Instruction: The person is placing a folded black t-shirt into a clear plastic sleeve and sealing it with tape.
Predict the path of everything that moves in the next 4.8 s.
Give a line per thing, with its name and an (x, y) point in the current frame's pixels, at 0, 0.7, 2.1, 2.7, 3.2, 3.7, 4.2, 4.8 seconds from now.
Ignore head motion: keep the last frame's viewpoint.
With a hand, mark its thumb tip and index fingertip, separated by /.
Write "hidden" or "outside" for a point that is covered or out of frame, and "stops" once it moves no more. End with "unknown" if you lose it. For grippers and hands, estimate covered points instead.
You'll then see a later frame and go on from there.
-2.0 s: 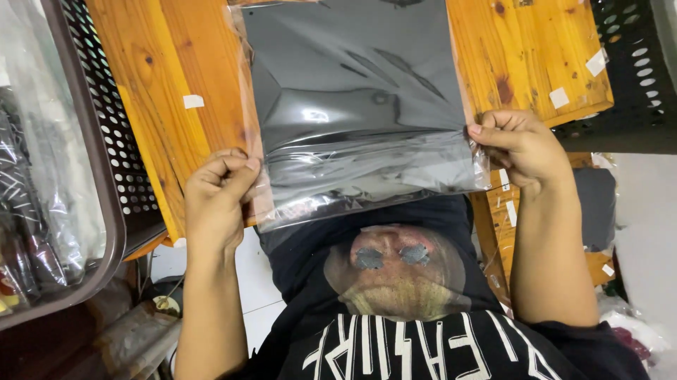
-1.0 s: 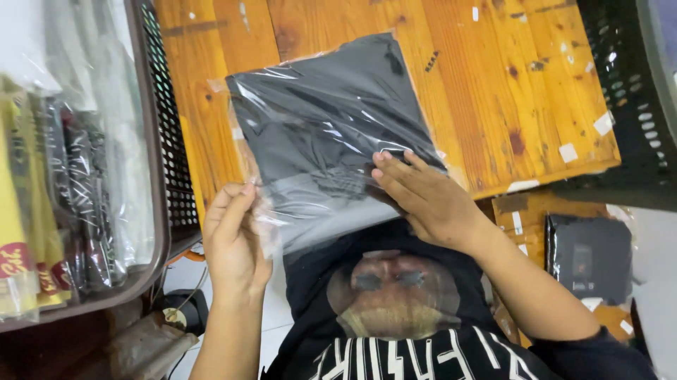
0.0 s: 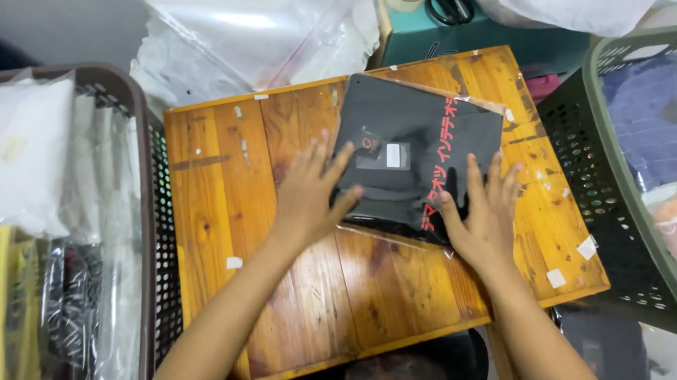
folded black t-shirt in clear plastic sleeve: (415, 160) (357, 218) (356, 211) stops
left hand: (361, 190)/(351, 144) (346, 230)/(321, 185) (355, 188)/(325, 143) (355, 187)/(325, 144) (355, 186)/(327, 142) (355, 186)/(328, 143) (351, 196)/(328, 147) (365, 242)/(351, 198)
right hand: (444, 194)/(470, 155) (374, 222)/(392, 168) (359, 178)/(369, 141) (360, 179)/(368, 143) (357, 181)/(367, 142) (356, 180)/(367, 143) (385, 186)/(389, 138) (363, 227)/(355, 194)

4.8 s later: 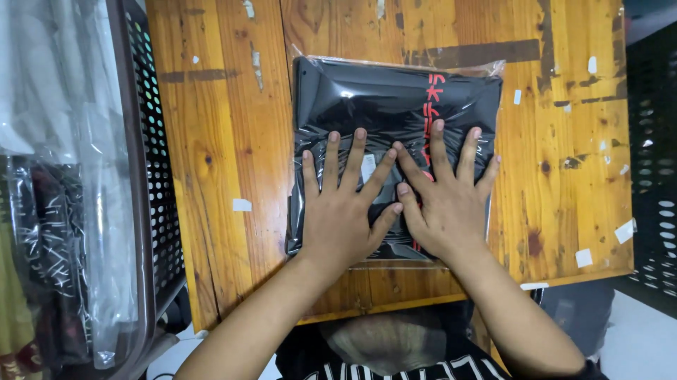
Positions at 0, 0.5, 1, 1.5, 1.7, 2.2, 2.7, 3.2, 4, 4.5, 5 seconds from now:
folded black t-shirt in clear plastic sleeve: (394, 164) (394, 164) (394, 164) (394, 164) (394, 164) (394, 164) (394, 164) (396, 159) (377, 145) (360, 143) (323, 184)
left hand: (403, 203)/(396, 150) (404, 204)/(393, 148) (405, 174)/(386, 113) (406, 143)/(382, 82) (407, 145)/(379, 81) (407, 144)/(377, 83) (382, 169)/(356, 89) (378, 227)/(310, 144) (254, 143)/(234, 112) (270, 181)/(252, 158) (206, 123)/(173, 82)
right hand: (401, 185)/(397, 144) (398, 186)/(395, 145) (432, 147)/(441, 89) (402, 131)/(411, 81) (401, 131)/(408, 82) (401, 130)/(406, 85) (505, 137)/(517, 81) (477, 178)/(496, 129) (498, 124)/(520, 83) (443, 138)/(478, 94) (446, 173)/(476, 120)

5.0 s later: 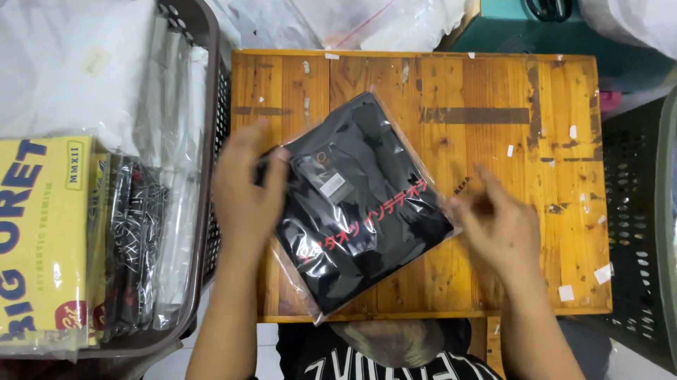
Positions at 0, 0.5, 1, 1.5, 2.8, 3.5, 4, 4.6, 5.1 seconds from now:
folded black t-shirt in clear plastic sleeve: (354, 203) (341, 206) (372, 239) (375, 243) (375, 263) (378, 257) (379, 257) (379, 257) (379, 263)
left hand: (283, 151)/(266, 122) (334, 242)/(303, 195) (294, 292)/(277, 265) (282, 336)/(283, 344) (278, 343)/(286, 332) (287, 333)/(292, 330) (292, 329)/(298, 336) (295, 325)/(299, 326) (302, 337)/(308, 334)
right hand: (449, 204)/(473, 167) (406, 213)/(412, 169) (443, 276)/(455, 239) (459, 305)/(462, 280) (458, 333)/(451, 361) (461, 327)/(454, 353) stops

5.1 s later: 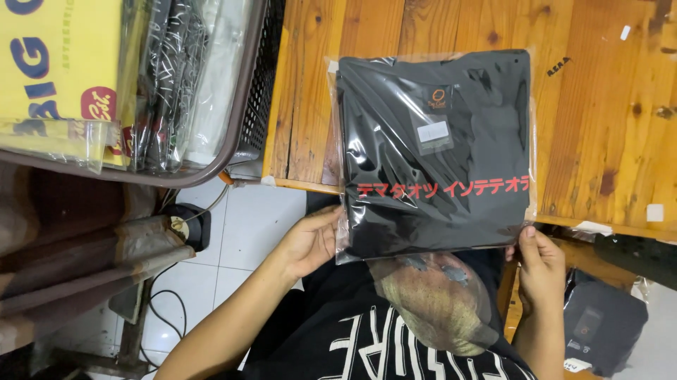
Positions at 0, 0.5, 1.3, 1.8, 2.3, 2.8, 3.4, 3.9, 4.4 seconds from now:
folded black t-shirt in clear plastic sleeve: (435, 155) (435, 155) (435, 155) (434, 154) (434, 153) (418, 155) (415, 160) (441, 76) (435, 68)
left hand: (342, 212)/(350, 210) (339, 207)/(345, 206) (338, 210)/(344, 201) (332, 207)/(338, 202) (332, 211)/(328, 199) (339, 210)/(342, 206) (328, 200)/(329, 199) (334, 106)/(329, 112) outside
right hand: (530, 226)/(512, 254) (530, 227)/(514, 255) (528, 226)/(512, 252) (528, 228)/(512, 253) (531, 228)/(517, 256) (536, 221)/(529, 223) (518, 221)/(507, 228) (553, 122)/(566, 155) outside

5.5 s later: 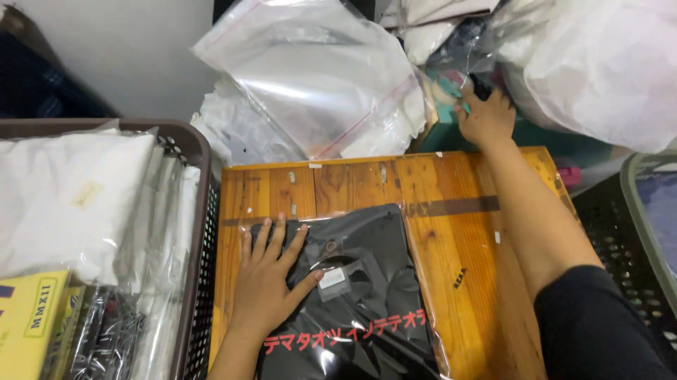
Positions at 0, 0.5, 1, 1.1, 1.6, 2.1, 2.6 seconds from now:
roll of cream masking tape: hidden (463, 106) (500, 205) (496, 207) (494, 223) (444, 228) (456, 245)
black-handled scissors: (481, 84) (485, 158) (491, 267) (493, 274) (506, 309) stops
left hand: (321, 272)/(306, 225) (321, 269)/(307, 223) (331, 275)/(319, 230) (331, 275)/(321, 231) (513, 259)/(494, 231) (442, 240)/(438, 224) (467, 258)/(460, 234)
right hand: (459, 105)/(465, 85) (492, 120)/(479, 114) (501, 231)/(495, 228) (497, 231)/(491, 228) (480, 239)/(477, 227) (466, 256)/(464, 248) (466, 287)/(465, 260)

